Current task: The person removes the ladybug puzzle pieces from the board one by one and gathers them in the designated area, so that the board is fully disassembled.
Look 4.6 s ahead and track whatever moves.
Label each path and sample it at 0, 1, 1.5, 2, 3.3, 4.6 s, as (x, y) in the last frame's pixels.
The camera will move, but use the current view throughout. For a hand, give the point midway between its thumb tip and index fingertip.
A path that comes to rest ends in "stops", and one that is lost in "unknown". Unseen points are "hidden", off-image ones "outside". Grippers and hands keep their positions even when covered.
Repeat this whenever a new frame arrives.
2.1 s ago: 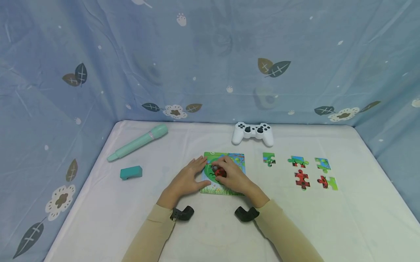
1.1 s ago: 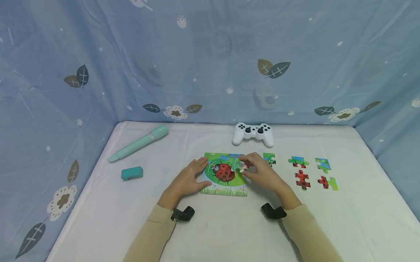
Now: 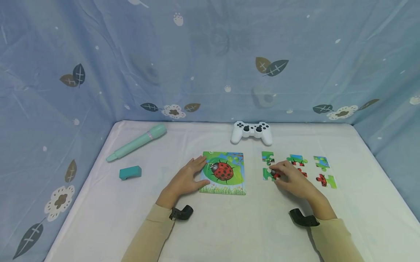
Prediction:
light green corner puzzle piece: (238, 187) (238, 187) (237, 186) (236, 183) (281, 182) (332, 198)
left hand: (209, 172) (219, 178) (229, 189) stops
right hand: (274, 176) (242, 182) (235, 183) (236, 185) (284, 183) (337, 200)

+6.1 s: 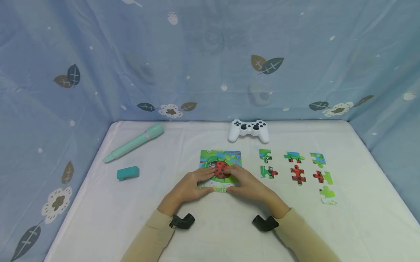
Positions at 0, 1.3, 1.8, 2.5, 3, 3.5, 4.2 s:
grass edge puzzle piece with ladybug legs: (220, 186) (234, 180) (272, 182) (303, 192) stops
right hand: (226, 182) (240, 180) (279, 184) (309, 193) (308, 195) (306, 186) (249, 178)

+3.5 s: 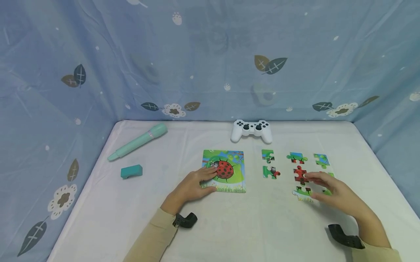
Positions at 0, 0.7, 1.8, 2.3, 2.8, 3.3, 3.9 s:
green leaf and grass corner puzzle piece: hidden (209, 182) (208, 182) (209, 181) (209, 180) (222, 177) (264, 186)
left hand: (218, 182) (211, 176) (209, 175) unknown
right hand: (309, 187) (252, 178) (211, 180) (211, 179) (213, 178) (224, 177) (266, 186)

